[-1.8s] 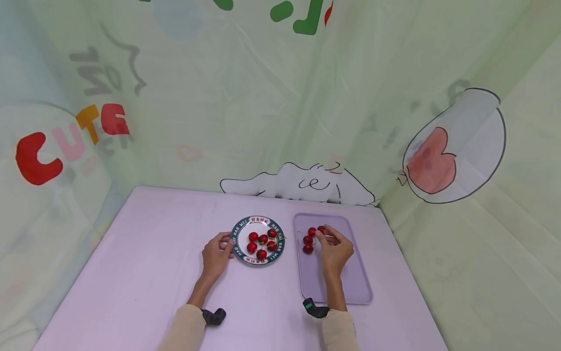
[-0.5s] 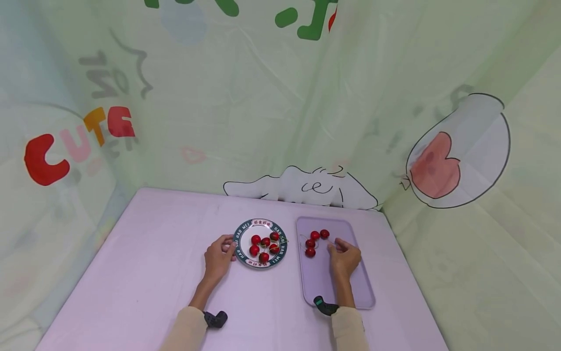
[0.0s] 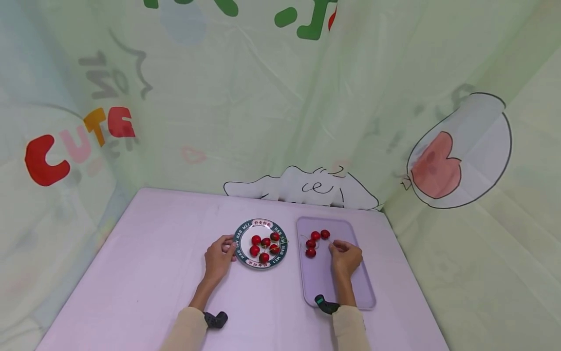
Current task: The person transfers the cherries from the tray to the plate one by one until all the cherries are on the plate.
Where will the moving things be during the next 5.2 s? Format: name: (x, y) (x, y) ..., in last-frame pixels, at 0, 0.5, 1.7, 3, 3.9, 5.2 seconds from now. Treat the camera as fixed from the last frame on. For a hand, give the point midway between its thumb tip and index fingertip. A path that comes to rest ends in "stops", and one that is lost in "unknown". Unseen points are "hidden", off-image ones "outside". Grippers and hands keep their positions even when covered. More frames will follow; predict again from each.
red cherry: (325, 234) (325, 234) (326, 233) (302, 226) (283, 228) (266, 228)
right hand: (346, 242) (346, 242) (348, 240) (326, 231) (308, 230) (290, 229)

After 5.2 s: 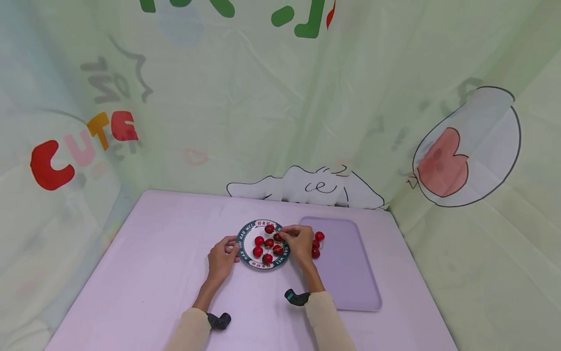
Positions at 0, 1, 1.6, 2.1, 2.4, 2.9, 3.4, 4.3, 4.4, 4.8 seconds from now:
right hand: (293, 230) (288, 230) (288, 231) (300, 229) (317, 227) (337, 231) (340, 238) (336, 243) (337, 242) (344, 240)

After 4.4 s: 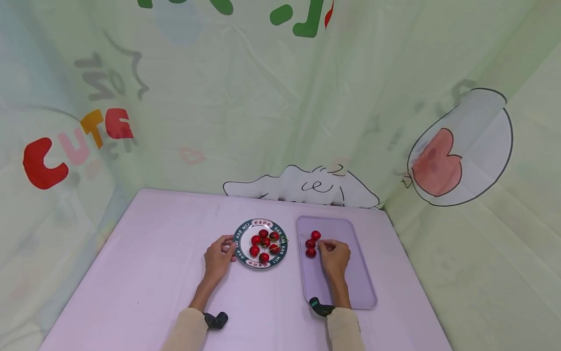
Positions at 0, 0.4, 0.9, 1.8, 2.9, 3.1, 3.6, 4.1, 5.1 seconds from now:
red cherry: (316, 235) (320, 235) (320, 229) (288, 220) (264, 221) (262, 221) (257, 224) stops
right hand: (334, 241) (341, 239) (339, 233) (310, 222) (287, 221) (284, 222) (280, 222) (277, 225) (281, 221)

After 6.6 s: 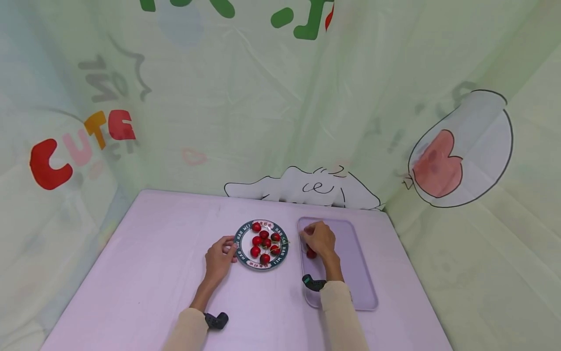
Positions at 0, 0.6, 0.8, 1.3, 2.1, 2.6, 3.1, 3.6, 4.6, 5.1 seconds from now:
red cherry: (309, 247) (311, 245) (312, 244) (314, 242) (307, 226) (290, 222) (277, 218) (263, 220) (248, 232) (247, 233)
right hand: (317, 231) (316, 234) (317, 234) (325, 229) (328, 219) (315, 217) (304, 214) (289, 216) (268, 228) (268, 229)

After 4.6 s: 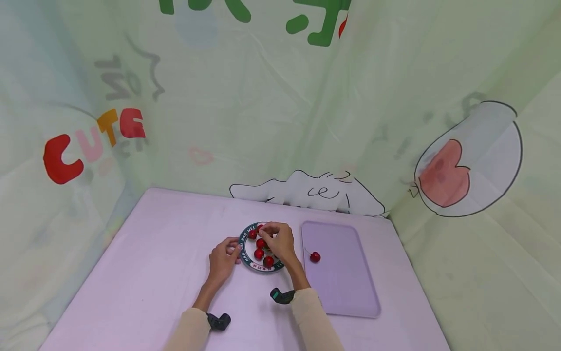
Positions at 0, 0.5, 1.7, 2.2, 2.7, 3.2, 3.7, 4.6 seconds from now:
red cherry: (315, 256) (315, 256) (315, 256) (315, 256) (315, 256) hidden hidden (286, 238)
right hand: (273, 230) (273, 232) (313, 226) (318, 233) (319, 245) (320, 247) (327, 240) (305, 229)

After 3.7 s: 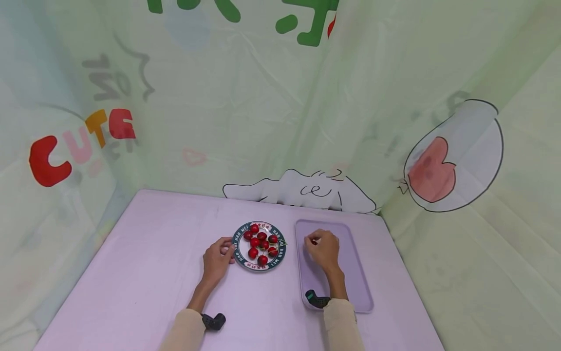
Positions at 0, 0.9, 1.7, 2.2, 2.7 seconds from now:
red cherry: hidden (280, 236) (245, 246) stops
right hand: (320, 238) (298, 227) (262, 234) (261, 236) (271, 233)

